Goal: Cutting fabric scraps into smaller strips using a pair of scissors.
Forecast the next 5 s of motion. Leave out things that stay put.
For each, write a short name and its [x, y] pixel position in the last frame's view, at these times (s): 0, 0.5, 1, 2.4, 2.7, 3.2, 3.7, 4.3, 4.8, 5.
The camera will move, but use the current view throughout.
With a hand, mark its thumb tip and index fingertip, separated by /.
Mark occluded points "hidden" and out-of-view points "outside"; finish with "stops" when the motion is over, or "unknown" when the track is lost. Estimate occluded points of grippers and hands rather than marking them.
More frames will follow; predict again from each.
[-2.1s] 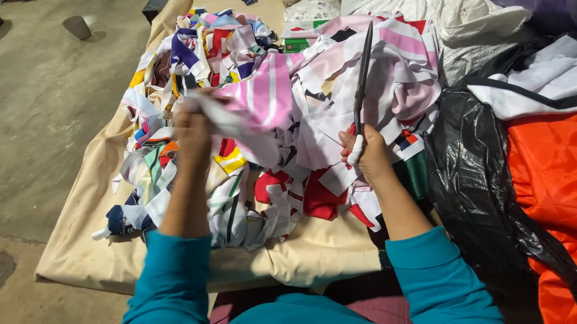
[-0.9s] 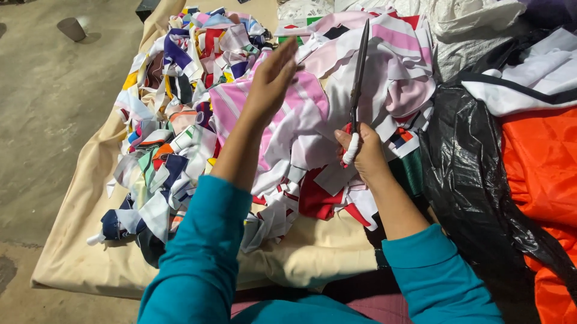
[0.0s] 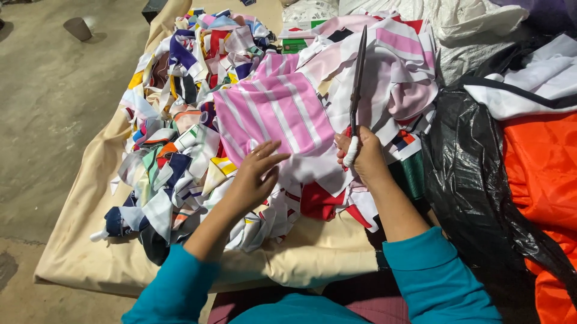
large scissors with red and white handles: [355, 101] [358, 99] [354, 100] [346, 144] [352, 172] [338, 189] [341, 204] [340, 189] [343, 175] [343, 171]
left hand: [275, 170]/[289, 156] [302, 196]/[302, 188] [296, 172]/[306, 177] [281, 113]/[298, 112] [306, 124]/[304, 118] [275, 111]/[297, 103] [267, 111]/[292, 95] [301, 111]/[315, 106] [318, 116]/[322, 113] [313, 116]/[317, 113]
right hand: [335, 134]/[341, 137] [335, 131]/[342, 134] [332, 132]/[339, 135] [336, 173]/[339, 178] [347, 204]/[348, 209] [354, 232]/[338, 229] [350, 218]/[344, 238] [340, 220]/[339, 223] [341, 206]/[338, 206] [346, 201]/[342, 204]

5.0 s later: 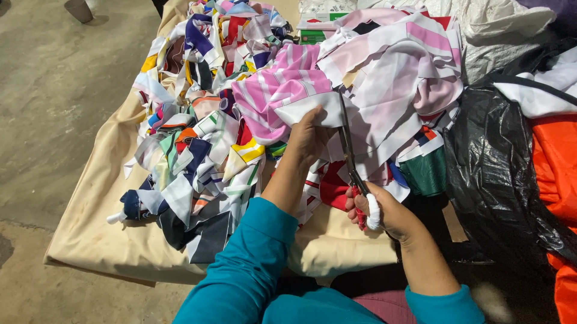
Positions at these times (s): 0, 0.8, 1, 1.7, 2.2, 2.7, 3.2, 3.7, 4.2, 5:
large scissors with red and white handles: [350, 162] [348, 163] [347, 162] [349, 163] [349, 159] [345, 150] [332, 142] [339, 149] [331, 117] [324, 138]
left hand: [322, 107]/[325, 103] [323, 113]/[322, 119] [323, 112]/[327, 115] [335, 119]/[336, 117] [329, 124]/[328, 125] [331, 119]/[329, 122] [302, 102]/[300, 108] [314, 106]/[315, 120] [318, 78]/[320, 88] [313, 103]/[313, 102]
right hand: [352, 192]/[347, 195] [350, 194]/[342, 195] [349, 194]/[343, 195] [346, 194]/[345, 197] [347, 190]/[348, 197] [345, 173]/[344, 184] [341, 162]/[340, 176] [342, 177]/[342, 186] [331, 141]/[327, 155] [321, 159]/[324, 173]

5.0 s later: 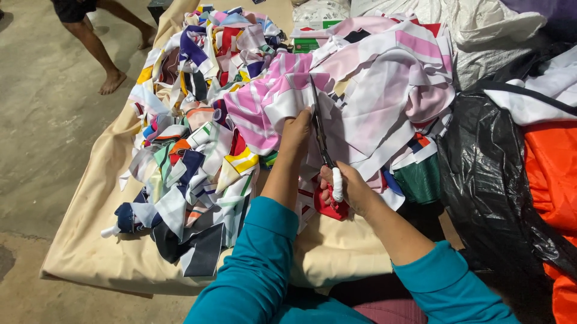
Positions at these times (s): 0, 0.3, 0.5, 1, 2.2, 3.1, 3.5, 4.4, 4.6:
large scissors with red and white handles: [323, 143] [322, 143] [323, 142] [322, 143] [327, 142] [325, 141] [320, 145] [328, 151] [332, 153]
left hand: [311, 108]/[311, 107] [309, 112]/[311, 112] [311, 116]/[312, 117] [311, 115]/[310, 119] [316, 119]/[313, 124] [308, 109]/[298, 109] [304, 121]/[300, 118] [315, 106]/[312, 104] [319, 110]/[319, 108]

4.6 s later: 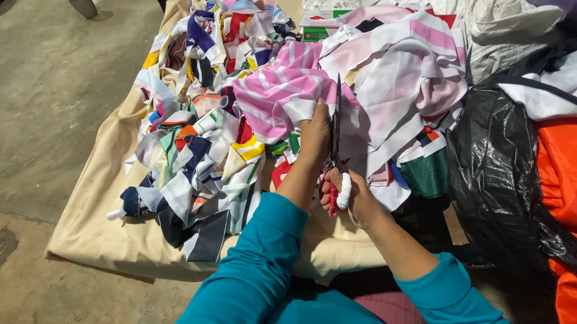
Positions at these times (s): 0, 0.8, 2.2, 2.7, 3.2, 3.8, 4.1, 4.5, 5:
large scissors with red and white handles: [334, 147] [307, 129] [316, 122] [311, 123] [309, 123] [313, 122] [313, 121] [314, 119] [309, 124]
pink and white striped fabric: [290, 97] [281, 86] [276, 87] [273, 85] [273, 84] [277, 85] [276, 85] [277, 84] [270, 85]
left hand: [323, 103]/[323, 101] [270, 78]/[281, 79] [300, 76]/[309, 92] [291, 62]/[303, 76] [287, 70]/[302, 77] [290, 81]/[307, 89] [295, 76]/[308, 86] [297, 83]/[306, 96] [284, 64]/[294, 76]
right hand: [330, 165]/[324, 178] [315, 165]/[326, 158] [318, 144]/[315, 155] [312, 152]/[316, 162] [313, 148]/[310, 160] [314, 147]/[313, 159] [308, 149]/[313, 160] stops

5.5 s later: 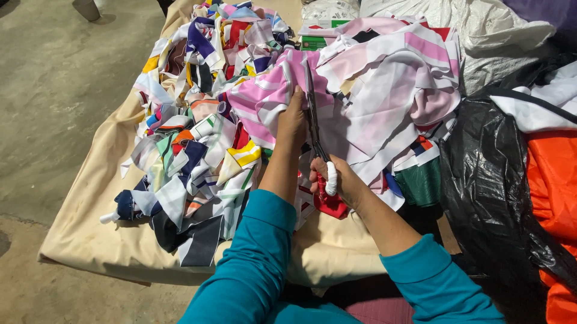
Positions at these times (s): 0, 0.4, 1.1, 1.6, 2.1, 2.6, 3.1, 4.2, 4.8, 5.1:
large scissors with red and white handles: [315, 130] [318, 128] [319, 129] [302, 142] [311, 132] [308, 133] [310, 131] [312, 131] [302, 139] [307, 135]
pink and white striped fabric: [278, 94] [279, 93] [280, 93] [267, 95] [275, 93] [273, 95] [273, 94] [276, 94] [266, 93] [270, 93]
left hand: [302, 92]/[303, 98] [305, 96]/[305, 103] [305, 93]/[304, 100] [273, 86]/[287, 92] [291, 93]/[301, 105] [289, 86]/[302, 99] [292, 87]/[304, 101] [295, 91]/[298, 104] [276, 85]/[284, 98] [293, 89]/[300, 95]
right hand: [314, 156]/[311, 167] [314, 152]/[315, 171] [310, 153]/[315, 173] [303, 168]/[310, 179] [311, 159]/[309, 170] [311, 158]/[311, 171] [312, 157]/[311, 171] [310, 158]/[316, 173] [302, 165]/[310, 178] [310, 159]/[307, 171]

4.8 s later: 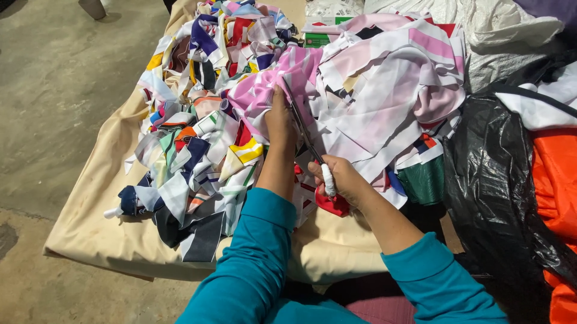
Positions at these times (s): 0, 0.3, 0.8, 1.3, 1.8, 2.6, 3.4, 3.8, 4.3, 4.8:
large scissors with red and white handles: [306, 137] [311, 132] [315, 128] [314, 128] [314, 130] [312, 130] [320, 125] [320, 126] [323, 126] [303, 140]
pink and white striped fabric: [270, 90] [274, 90] [277, 90] [277, 91] [277, 90] [275, 90] [279, 90] [281, 90] [282, 90] [271, 93]
left hand: [281, 82]/[288, 96] [297, 86]/[304, 92] [300, 92]/[305, 94] [299, 84]/[308, 95] [308, 91]/[306, 93] [305, 96]/[308, 102] [310, 101]/[312, 109] [313, 105]/[314, 112] [313, 108]/[315, 114] [288, 85]/[292, 96]
right hand: [306, 163]/[314, 175] [314, 156]/[311, 169] [317, 153]/[315, 165] [315, 156]/[318, 170] [312, 156]/[315, 168] [314, 153]/[315, 169] [319, 148]/[320, 163] [314, 149]/[317, 169] [313, 152]/[320, 169] [301, 167]/[309, 177]

